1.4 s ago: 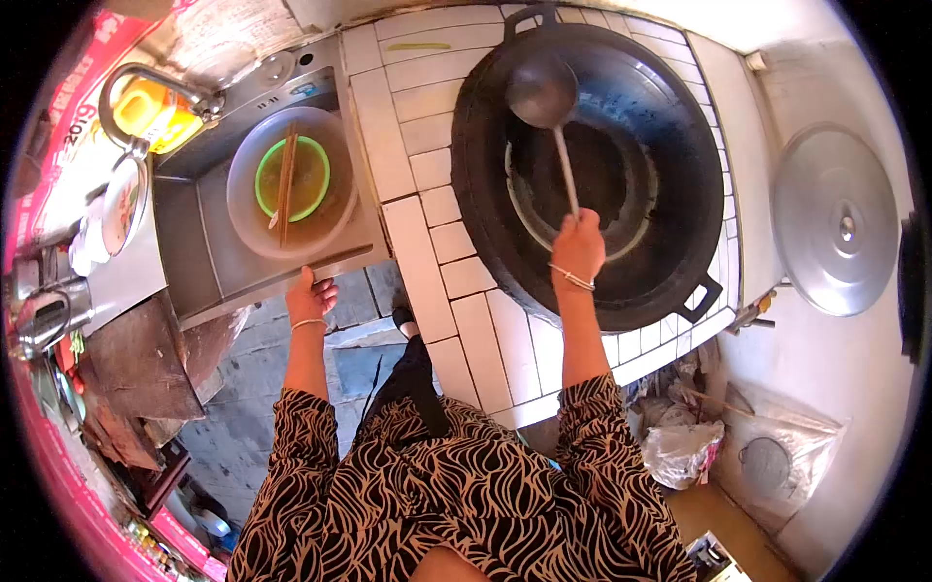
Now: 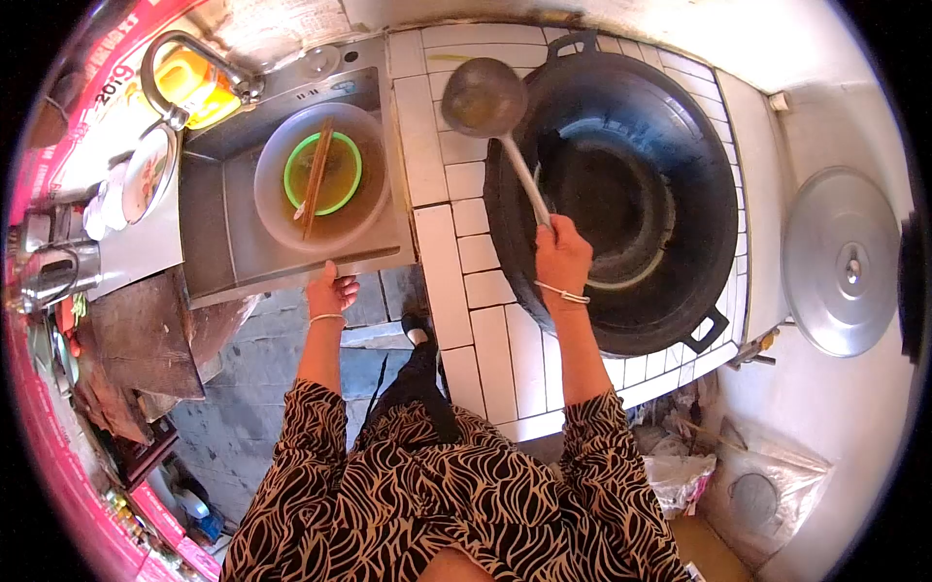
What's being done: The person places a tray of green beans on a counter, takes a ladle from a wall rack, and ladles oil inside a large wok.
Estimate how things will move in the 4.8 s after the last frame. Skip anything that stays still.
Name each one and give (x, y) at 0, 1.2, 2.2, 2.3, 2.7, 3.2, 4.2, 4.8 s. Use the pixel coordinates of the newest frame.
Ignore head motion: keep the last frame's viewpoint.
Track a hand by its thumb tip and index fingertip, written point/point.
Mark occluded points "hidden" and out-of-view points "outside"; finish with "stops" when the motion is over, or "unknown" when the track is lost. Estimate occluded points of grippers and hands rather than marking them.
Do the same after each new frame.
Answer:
long-handled metal ladle: (505, 137) (613, 215) (458, 135) (499, 125) (630, 227) (592, 201) (499, 130) (639, 237)
right hand: (546, 227)/(550, 221) (615, 270)/(618, 272) (518, 221)/(524, 212) (539, 222)/(546, 214) (633, 280)/(633, 283) (599, 259)/(601, 261) (546, 227)/(553, 219) (638, 286)/(639, 289)

